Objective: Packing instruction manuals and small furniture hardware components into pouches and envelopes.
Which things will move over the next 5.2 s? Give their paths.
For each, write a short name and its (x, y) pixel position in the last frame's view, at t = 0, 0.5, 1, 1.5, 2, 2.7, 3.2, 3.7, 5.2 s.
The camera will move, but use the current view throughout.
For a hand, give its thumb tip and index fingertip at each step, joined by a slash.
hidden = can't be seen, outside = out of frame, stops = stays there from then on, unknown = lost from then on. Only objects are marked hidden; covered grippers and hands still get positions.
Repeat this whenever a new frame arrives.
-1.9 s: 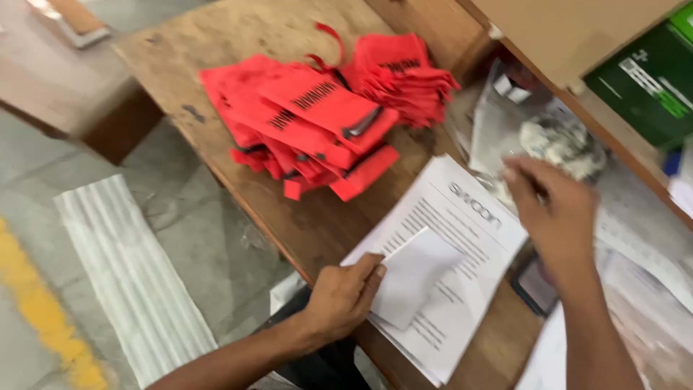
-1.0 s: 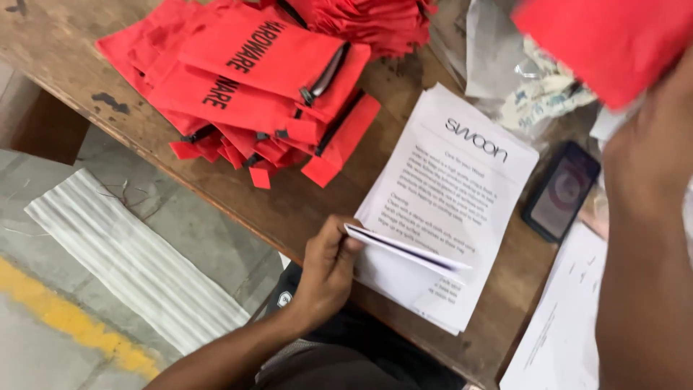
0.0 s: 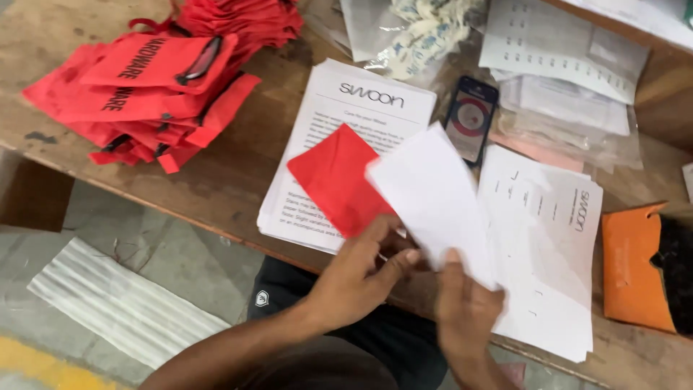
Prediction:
folded white paper: (435, 200) (475, 233) (471, 216) (434, 179) (473, 196) (460, 182) (458, 179) (454, 179) (473, 189)
red HARDWARE zip pouch: (338, 179) (365, 168) (351, 133) (388, 181) (384, 167) (388, 167) (382, 166) (379, 167) (399, 174)
left hand: (406, 249)/(403, 226) (400, 237)/(390, 198) (351, 181)/(346, 151) (412, 230)/(393, 198) (393, 215)/(383, 176) (400, 216)/(391, 175) (397, 215)/(388, 173) (395, 215)/(387, 175) (389, 250)/(384, 215)
right hand: (433, 267)/(437, 245) (484, 274)/(486, 263) (481, 265)/(497, 249) (439, 236)/(422, 225) (462, 267)/(480, 203) (436, 251)/(454, 198) (431, 250)/(450, 196) (429, 250)/(449, 195) (410, 226)/(450, 193)

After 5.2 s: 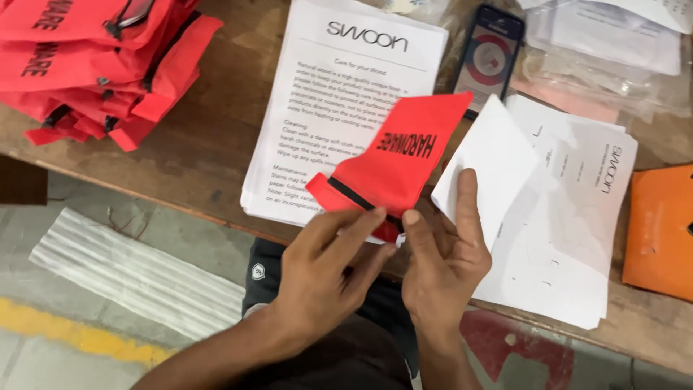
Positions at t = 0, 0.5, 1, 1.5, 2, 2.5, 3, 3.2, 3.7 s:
folded white paper: (489, 168) (471, 170) (538, 157) (483, 177) (441, 223) (411, 226) (404, 233) (397, 236) (394, 246)
red HARDWARE zip pouch: (398, 160) (410, 153) (394, 171) (336, 152) (342, 137) (346, 124) (346, 124) (344, 126) (364, 128)
left hand: (387, 247)/(381, 210) (377, 227)/(382, 209) (332, 213)/(330, 196) (346, 211)/(339, 191) (365, 188)/(365, 178) (378, 183)/(378, 169) (386, 179)/(382, 171) (389, 173)/(387, 169) (387, 199)/(402, 181)
right hand: (412, 214)/(460, 170) (405, 220)/(450, 168) (439, 216)/(500, 163) (429, 222)/(455, 200) (420, 278)/(420, 262) (389, 270)/(381, 248) (433, 239)/(461, 209) (415, 228)/(430, 199) (409, 217)/(433, 188)

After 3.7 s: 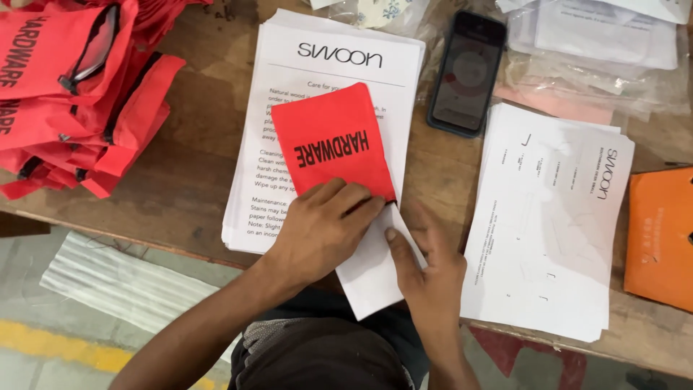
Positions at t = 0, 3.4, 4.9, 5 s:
red HARDWARE zip pouch: (334, 146) (372, 162) (84, 119) (84, 119)
left hand: (366, 218)/(378, 199) (519, 332)/(564, 356) (251, 303)/(248, 279) (253, 293)/(250, 269)
right hand: (392, 233)/(415, 201) (461, 339)/(469, 329) outside outside

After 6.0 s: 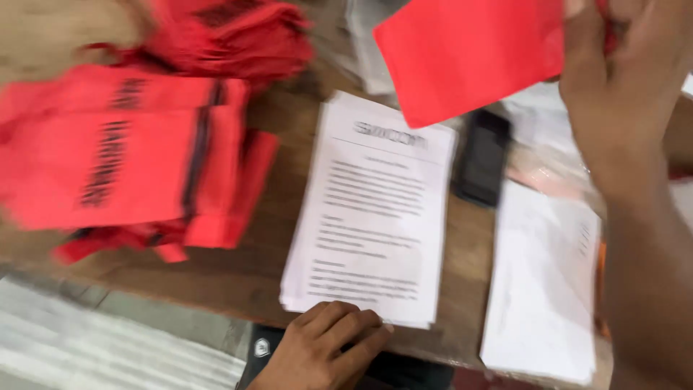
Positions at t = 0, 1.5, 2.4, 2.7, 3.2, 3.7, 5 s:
red HARDWARE zip pouch: (476, 54) (522, 206) stops
left hand: (369, 356)/(386, 329) (442, 316)/(455, 299) (447, 323)/(455, 296) (447, 327)/(458, 298) (410, 327)/(434, 300) (350, 315)/(351, 262) (429, 313)/(435, 299)
right hand: (627, 34)/(632, 49) (482, 307)/(488, 294) (483, 303)/(487, 291) (481, 302)/(485, 291) (483, 308)/(485, 300) (441, 329)/(460, 297) (444, 342)/(459, 314)

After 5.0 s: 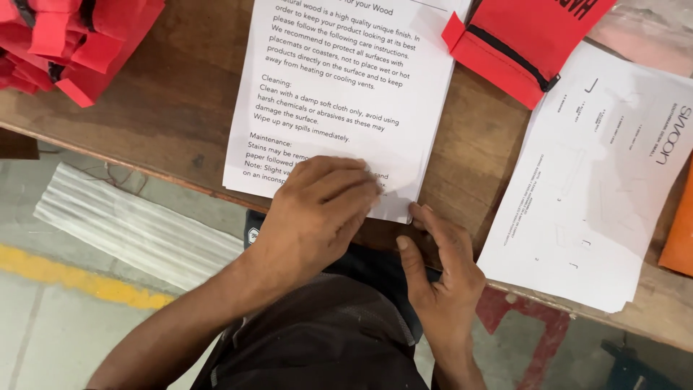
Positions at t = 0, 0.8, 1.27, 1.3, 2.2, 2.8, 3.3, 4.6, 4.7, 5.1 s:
Swoon wood care sheet: (341, 92) (328, 91) (322, 96) (321, 96) (330, 104) (381, 222) (423, 263) hidden hidden hidden
Swoon assembly diagram sheet: (590, 179) (590, 179) (583, 168) (583, 168) (514, 103) (336, 82) (445, 90) (636, 151) (650, 145) (636, 173)
left hand: (371, 203)/(375, 185) (350, 179)/(372, 164) (347, 184)/(369, 170) (346, 185)/(368, 171) (340, 244)/(364, 223) (333, 227)/(350, 212) (422, 294)/(497, 219) (577, 118)/(558, 48) (575, 121)/(556, 58) (592, 120)/(560, 91)
right hand: (402, 241)/(422, 209) (467, 258)/(515, 235) (498, 241)/(514, 231) (503, 242)/(516, 232) (405, 143)/(420, 89) (421, 118)/(422, 72) (455, 229)/(486, 194) (684, 226)/outside (681, 224)/outside (663, 226)/outside

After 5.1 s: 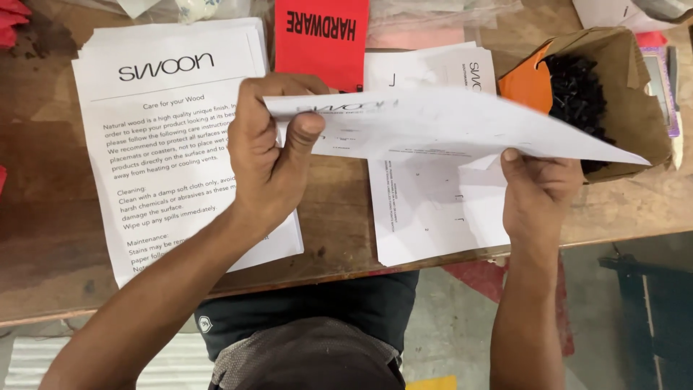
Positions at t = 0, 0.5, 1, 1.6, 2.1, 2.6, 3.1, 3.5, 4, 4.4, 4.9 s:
Swoon assembly diagram sheet: (444, 128) (445, 120) (409, 168) (375, 175) (362, 184) (355, 185) (364, 187) (366, 186) (453, 115) (394, 141) (377, 134)
left hand: (323, 120)/(305, 107) (308, 84)/(281, 27) (309, 121)/(314, 104) (313, 123)/(318, 108) (314, 133)/(316, 112) (308, 127)/(319, 114) (306, 128)/(317, 117) (306, 123)/(315, 110) (393, 175)/(416, 123) (393, 250)/(386, 200) (357, 243)/(364, 216)
right hand: (504, 155)/(527, 135) (534, 159)/(537, 166) (468, 194)/(503, 150) (421, 229)/(376, 206) (392, 244)/(353, 221) (385, 229)/(374, 181) (384, 165)/(389, 132) (418, 281)/(422, 244) (465, 162)/(455, 165) (452, 179)/(460, 144) (402, 195)/(384, 164)

